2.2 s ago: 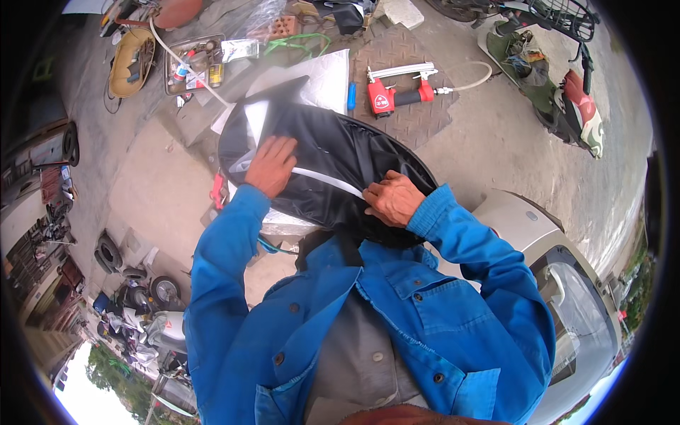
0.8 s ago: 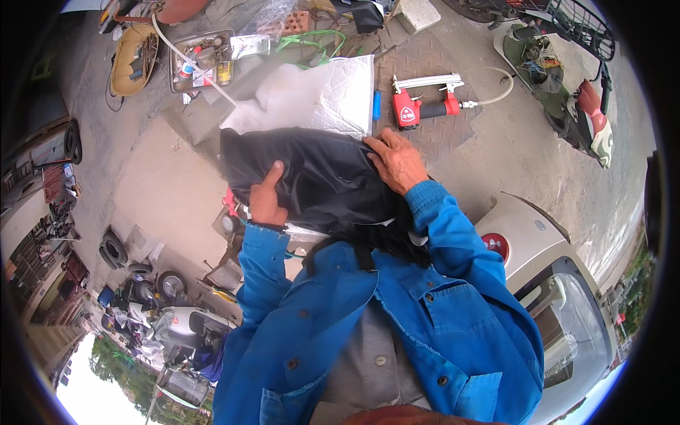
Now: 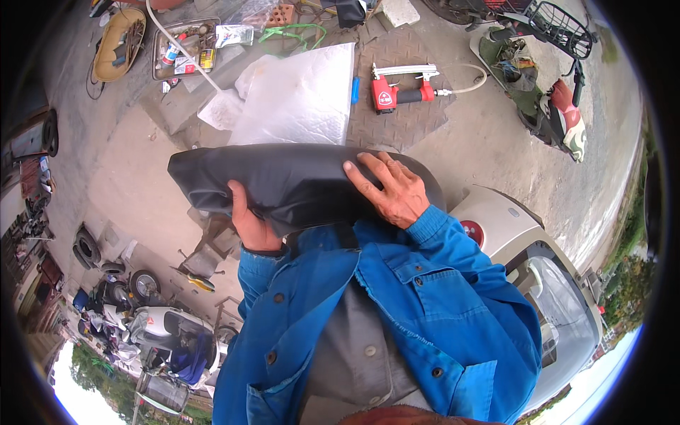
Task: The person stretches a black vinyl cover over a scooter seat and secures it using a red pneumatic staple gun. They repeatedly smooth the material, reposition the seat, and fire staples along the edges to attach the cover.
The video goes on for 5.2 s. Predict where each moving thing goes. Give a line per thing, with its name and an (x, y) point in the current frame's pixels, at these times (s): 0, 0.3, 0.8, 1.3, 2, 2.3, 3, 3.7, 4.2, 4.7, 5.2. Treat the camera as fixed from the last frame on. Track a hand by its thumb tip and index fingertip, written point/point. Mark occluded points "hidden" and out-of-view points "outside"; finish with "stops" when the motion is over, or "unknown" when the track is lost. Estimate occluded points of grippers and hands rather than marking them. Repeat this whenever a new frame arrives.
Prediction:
scooter seat with black vinyl cover: (306, 183) (288, 181) (247, 180) (268, 129) (264, 105) (269, 106) (226, 215) (250, 223) (253, 219) (246, 206) (248, 215)
left hand: (227, 184)/(249, 162) (233, 183)/(256, 158) (268, 209)/(274, 189) (366, 169)/(333, 139) (356, 139)/(339, 119) (370, 145)/(358, 137) (185, 253)/(201, 204) (213, 268)/(220, 244) (227, 257)/(234, 233) (238, 235)/(236, 212) (222, 235)/(233, 210)
right hand: (375, 183)/(344, 163) (378, 188)/(347, 149) (318, 157)/(288, 115) (366, 117)/(354, 66) (331, 73)/(320, 51) (346, 56)/(330, 40) (285, 213)/(247, 179) (288, 232)/(242, 201) (291, 193)/(266, 154) (279, 175)/(256, 134) (263, 192)/(239, 162)

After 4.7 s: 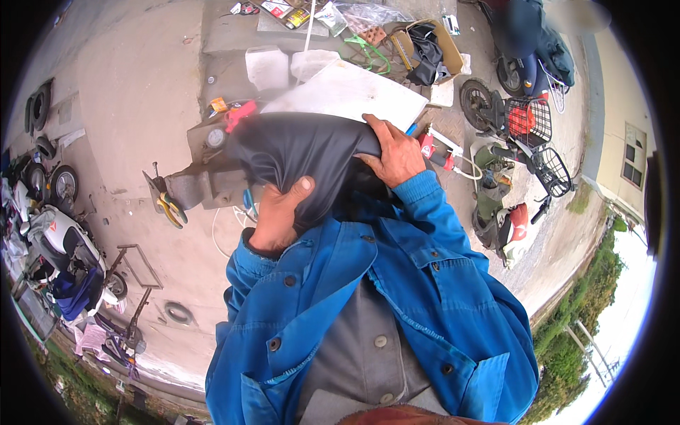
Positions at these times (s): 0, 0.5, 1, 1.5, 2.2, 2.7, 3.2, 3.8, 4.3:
scooter seat with black vinyl cover: (319, 161) (315, 169) (325, 163) (301, 155) (299, 158) (303, 159) (298, 149) (317, 143) (346, 178)
left hand: (308, 180)/(302, 160) (283, 171)/(302, 157) (316, 147)/(327, 139) (267, 135)/(282, 128) (272, 158)/(289, 149) (271, 159)/(292, 147) (286, 164)/(292, 163) (294, 124)/(284, 147) (328, 136)/(306, 148)
right hand: (358, 156)/(369, 115) (340, 160)/(339, 123) (356, 148)/(354, 113) (324, 140)/(327, 111) (329, 142)/(334, 110) (331, 143)/(341, 114) (333, 141)/(338, 107) (342, 141)/(346, 117) (368, 156)/(370, 133)

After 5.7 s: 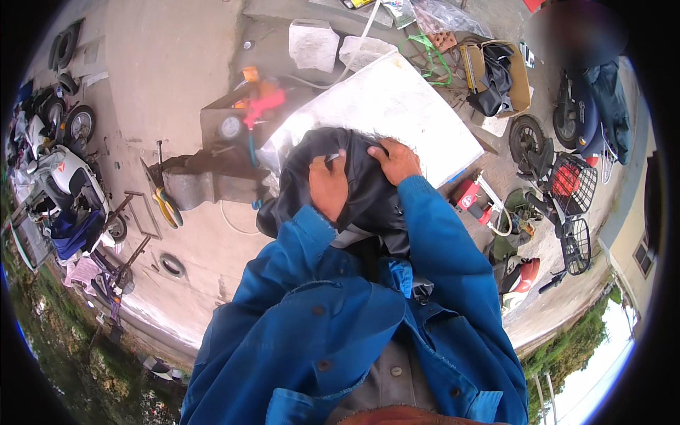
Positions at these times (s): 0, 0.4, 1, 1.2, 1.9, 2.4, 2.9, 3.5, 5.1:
scooter seat with black vinyl cover: (356, 191) (352, 184) (335, 184) (339, 182) (362, 195) (360, 194) (363, 197) (364, 198) (372, 233)
left hand: (345, 152)/(335, 155) (327, 147)/(345, 147) (363, 168)/(368, 171) (369, 207)/(348, 173) (345, 157)/(354, 152) (354, 151)/(362, 156) (347, 160)/(355, 162) (348, 181)/(348, 177) (352, 195)/(360, 169)
right hand: (372, 150)/(379, 141) (374, 152)/(382, 144) (379, 155)/(383, 148) (375, 156)/(380, 147) (362, 148)/(369, 145) (358, 148)/(365, 148) (365, 144)/(368, 146) (374, 133)/(372, 148) (367, 195)/(374, 174)

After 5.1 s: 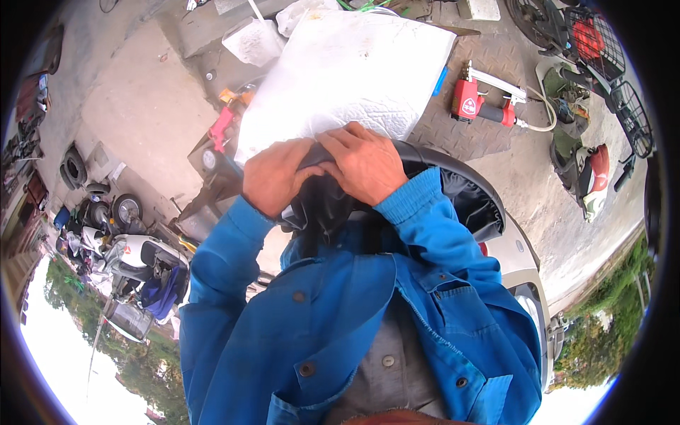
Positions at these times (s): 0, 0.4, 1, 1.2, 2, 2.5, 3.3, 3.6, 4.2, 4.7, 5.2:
scooter seat with black vinyl cover: (356, 197) (401, 182) (365, 189) (357, 172) (364, 154) (374, 159) (397, 156) (400, 152) (395, 147) (398, 153) (401, 150)
red pneumatic staple gun: (482, 101) (482, 101) (482, 101) (482, 101) (482, 101) (482, 101) (499, 58) (390, 80) (365, 78) (353, 81) (383, 79)
white air hose: (550, 117) (550, 117) (550, 117) (550, 117) (550, 117) (550, 117) (543, 143) outside outside outside outside
left hand: (317, 167)/(310, 138) (314, 171)/(308, 142) (316, 158)/(307, 134) (323, 132)/(316, 106) (339, 96)/(341, 84) (367, 113)/(350, 93) (371, 110)/(354, 86) (371, 110)/(360, 84) (375, 109)/(365, 83) (376, 115)/(364, 88) (379, 112)/(368, 91)
right hand: (330, 160)/(326, 136) (355, 211)/(352, 183) (336, 151)/(341, 117) (339, 129)/(348, 105) (353, 83)/(365, 83) (377, 78)/(382, 69) (503, 67)/(502, 48) (421, 71)/(387, 63) (391, 66)/(378, 63) (375, 72)/(372, 67) (413, 68)/(393, 66)

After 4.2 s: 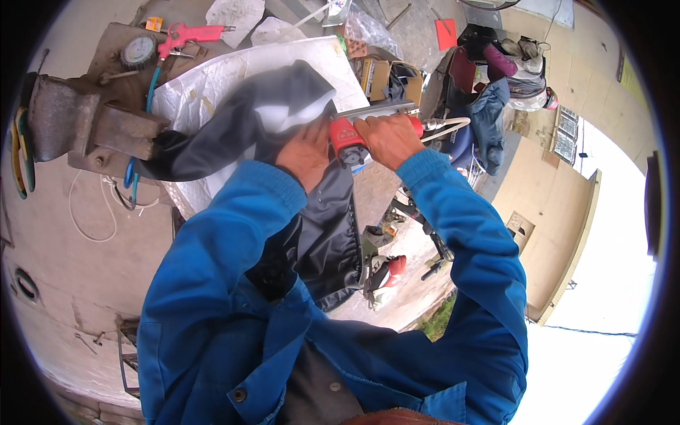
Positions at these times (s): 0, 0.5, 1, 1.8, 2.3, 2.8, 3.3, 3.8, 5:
scooter seat with black vinyl cover: (310, 191) (312, 197) (313, 195) (301, 193) (287, 196) (271, 187) (242, 174) (294, 214) (289, 200)
red pneumatic staple gun: (367, 131) (358, 125) (373, 140) (381, 136) (392, 162) (442, 244) (487, 286) (488, 300) (446, 271)
white air hose: (452, 125) (456, 125) (457, 138) (457, 128) (465, 190) (466, 241) (463, 279) (457, 305) (367, 283)
left hand: (320, 152)/(325, 129) (316, 157)/(323, 132) (319, 156)/(319, 135) (314, 154)/(321, 127) (308, 152)/(313, 127) (295, 130)/(302, 110) (283, 137)/(299, 110) (364, 244)/(375, 221) (408, 230)/(409, 218)
right hand: (371, 135)/(365, 127) (359, 131)/(358, 126) (380, 147)/(371, 137) (382, 141)/(374, 130) (387, 171)/(390, 149) (427, 237)/(441, 229) (485, 278)/(486, 275) (495, 298)/(493, 293) (449, 260)/(446, 256)

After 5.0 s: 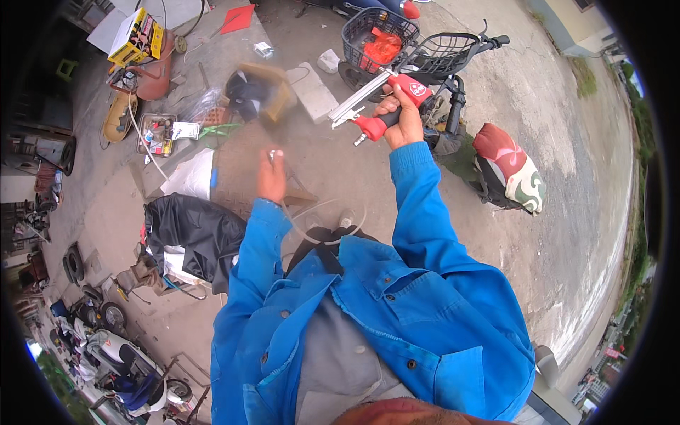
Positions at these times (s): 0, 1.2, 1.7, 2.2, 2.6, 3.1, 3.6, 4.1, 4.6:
red pneumatic staple gun: (388, 103) (397, 106) (412, 79) (422, 72) (392, 31) outside outside (334, 31) (329, 32)
white air hose: (308, 234) (133, 145) stops
left hand: (274, 154)/(269, 146) (313, 122)/(322, 122) (394, 107)/(374, 89) (408, 98)/(386, 71) (377, 53)/(363, 28) (339, 0)/outside (282, 34)/(277, 39) (262, 79)/(261, 80) (272, 62)/(273, 57)
right hand: (395, 84)/(385, 88) (406, 94)/(388, 95) (416, 68)/(398, 70) (419, 73)/(410, 69) (390, 25)/(382, 31) outside outside (344, 25)/(334, 30) (337, 26)/(330, 32)

